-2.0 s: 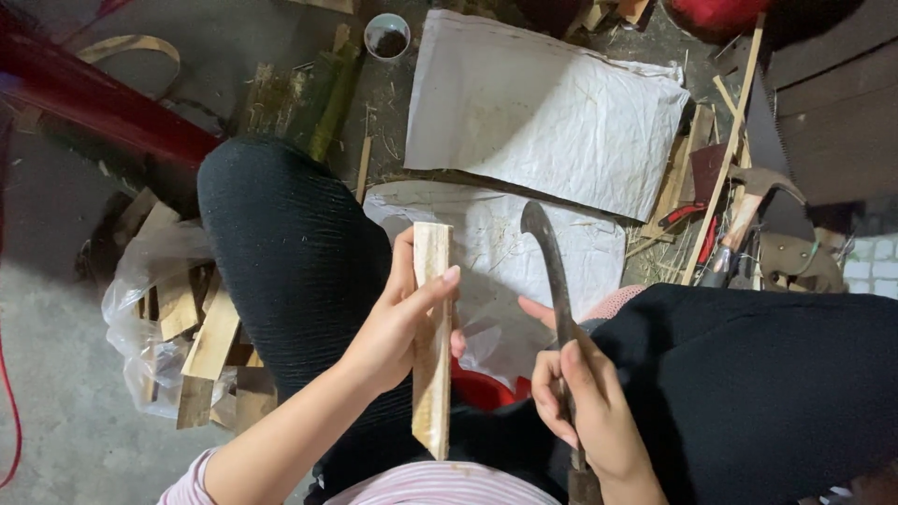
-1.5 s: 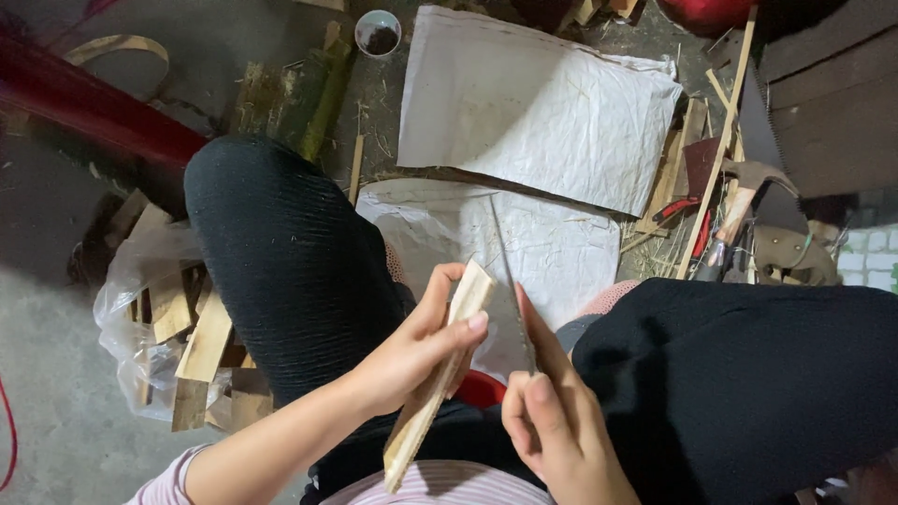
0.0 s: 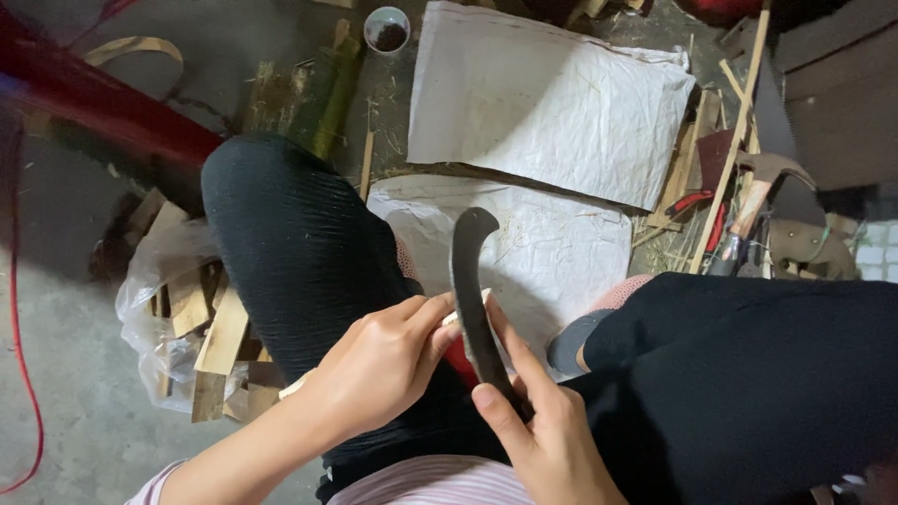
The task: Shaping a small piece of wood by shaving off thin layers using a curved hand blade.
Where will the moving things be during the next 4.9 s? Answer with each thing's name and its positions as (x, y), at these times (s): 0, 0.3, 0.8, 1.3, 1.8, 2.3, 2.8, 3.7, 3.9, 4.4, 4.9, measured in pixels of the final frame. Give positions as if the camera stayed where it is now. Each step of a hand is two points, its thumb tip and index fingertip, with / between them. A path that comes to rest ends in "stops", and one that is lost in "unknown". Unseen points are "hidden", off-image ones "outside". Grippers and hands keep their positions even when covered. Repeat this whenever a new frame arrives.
small pale wood slat: (386, 345) (393, 351) (410, 288) (395, 233) (374, 257) (379, 261) (396, 258) (385, 248) (385, 238) (385, 239) (370, 237)
curved dark hand blade: (487, 358) (558, 323) (517, 302) (491, 262) (471, 283) (609, 260) (483, 290) (571, 288) (537, 290) (490, 298) (471, 314)
left hand: (453, 330)/(466, 303) (461, 340)/(481, 313) (471, 252)/(491, 241) (454, 197)/(448, 233) (443, 211)/(419, 258) (428, 212)/(418, 263) (451, 211)/(414, 265) (418, 194)/(432, 242) (432, 194)/(436, 222) (450, 196)/(427, 224) (441, 208)/(420, 233)
right hand: (480, 384)/(494, 300) (544, 332)/(534, 333) (523, 342)/(525, 261) (488, 302)/(503, 218) (462, 313)/(485, 229) (599, 276)/(603, 212) (479, 343)/(504, 241) (572, 310)/(575, 228) (536, 334)/(552, 236) (487, 354)/(504, 251) (472, 371)/(488, 267)

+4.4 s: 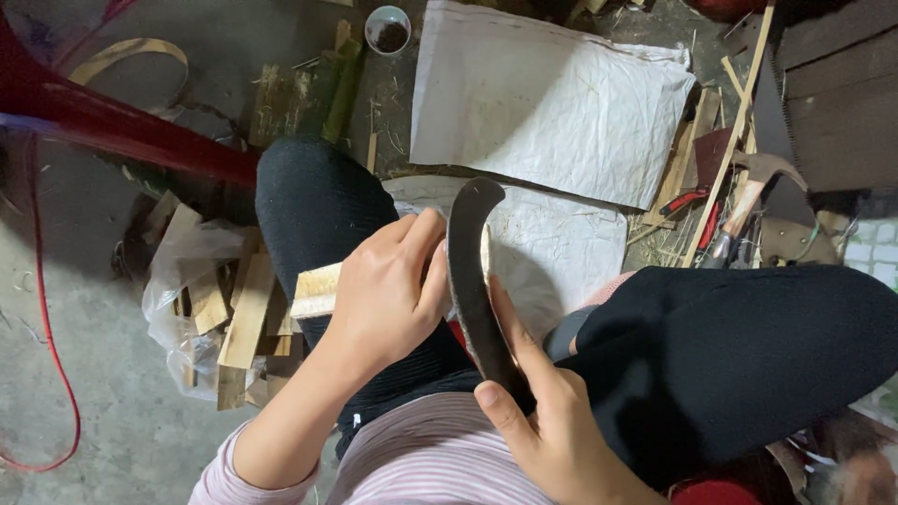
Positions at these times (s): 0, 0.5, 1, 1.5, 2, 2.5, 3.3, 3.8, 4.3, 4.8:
small pale wood slat: (393, 276) (380, 273) (365, 292) (390, 297) (388, 295) (375, 294) (390, 337) (389, 312) (391, 345) (381, 302)
curved dark hand blade: (484, 334) (468, 343) (617, 317) (457, 348) (451, 350) (453, 342) (529, 327) (455, 357) (506, 332) (452, 363)
left hand: (449, 239)/(429, 261) (442, 248)/(423, 266) (413, 259)/(391, 293) (446, 280)/(424, 307) (440, 288)/(404, 310) (437, 287)/(411, 306) (447, 315)/(432, 342) (451, 301)/(427, 324) (451, 333)/(428, 356) (435, 305)/(404, 318)
right hand: (480, 385)/(497, 289) (468, 395)/(483, 300) (603, 330)/(619, 247) (479, 413)/(512, 286) (460, 405)/(506, 285) (465, 399)/(505, 283) (535, 363)/(539, 279) (480, 425)/(512, 291) (505, 361)/(514, 289) (475, 430)/(505, 299)

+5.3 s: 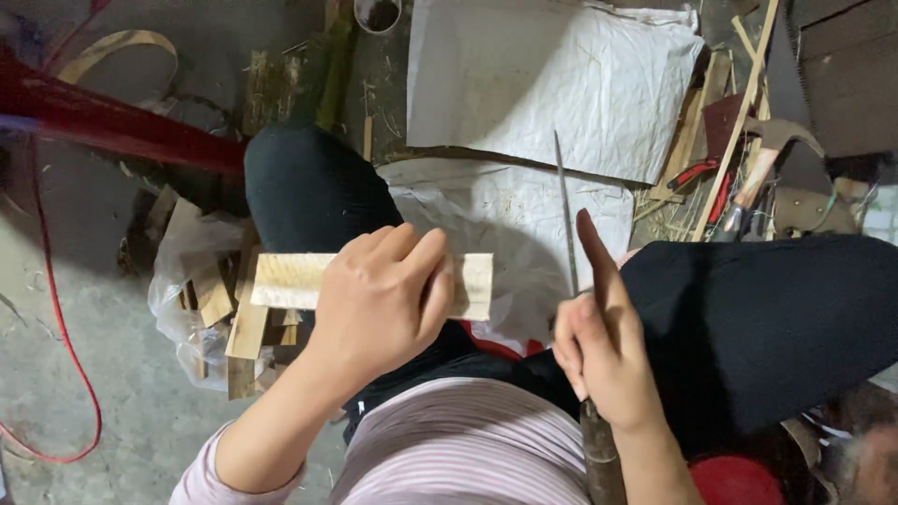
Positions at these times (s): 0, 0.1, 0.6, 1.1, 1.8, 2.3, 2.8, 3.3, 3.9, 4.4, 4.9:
small pale wood slat: (373, 283) (374, 281) (433, 311) (435, 309) (461, 307) (487, 296) (489, 291) (459, 307) (457, 309) (441, 285) (449, 310)
curved dark hand blade: (577, 302) (569, 308) (546, 324) (510, 324) (533, 309) (535, 310) (550, 300) (543, 312) (585, 285) (581, 305) (572, 298)
left hand: (440, 258)/(426, 277) (441, 256)/(424, 268) (465, 256)/(443, 301) (479, 255)/(467, 318) (497, 266)/(467, 302) (487, 213)/(484, 261) (494, 249)/(533, 237) (499, 270)/(477, 301) (471, 301)/(455, 310) (467, 278)/(475, 254) (479, 288)/(462, 309)
right hand: (583, 300)/(585, 221) (577, 319)/(574, 231) (555, 356)/(531, 274) (504, 356)/(513, 259) (541, 334)/(522, 249) (528, 324)/(541, 238) (548, 312)/(563, 229) (538, 335)/(566, 241) (566, 282)/(582, 227) (577, 344)/(583, 250) (560, 306)/(579, 234)

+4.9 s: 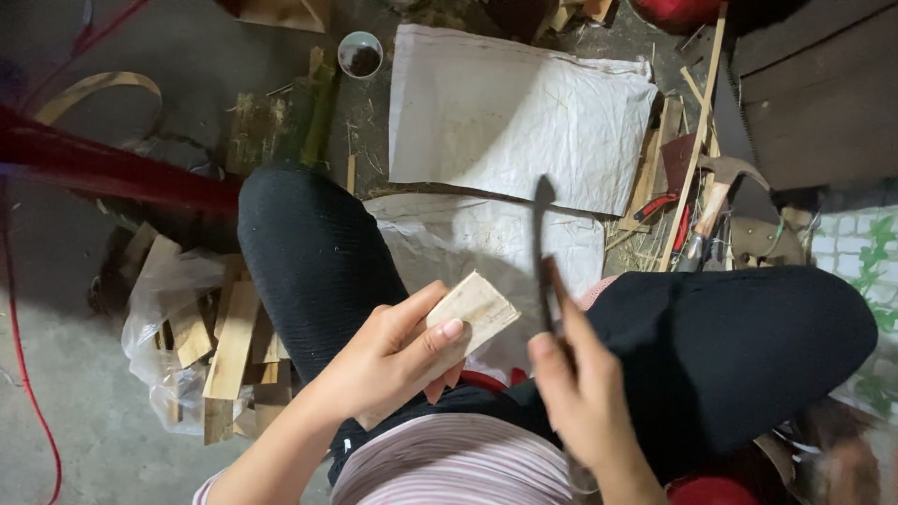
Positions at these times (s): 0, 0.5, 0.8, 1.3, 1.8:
small pale wood slat: (435, 345) (421, 344) (410, 346) (408, 348) (408, 327)
curved dark hand blade: (549, 330) (503, 352) (498, 352) (495, 353) (591, 352)
left hand: (463, 324)/(446, 344) (455, 318)/(434, 339) (453, 316)/(431, 340) (455, 324)/(444, 345) (431, 315)/(447, 305)
right hand: (538, 338)/(553, 270) (496, 384)/(518, 289) (491, 385)/(511, 292) (486, 384)/(508, 301) (584, 329)/(585, 259)

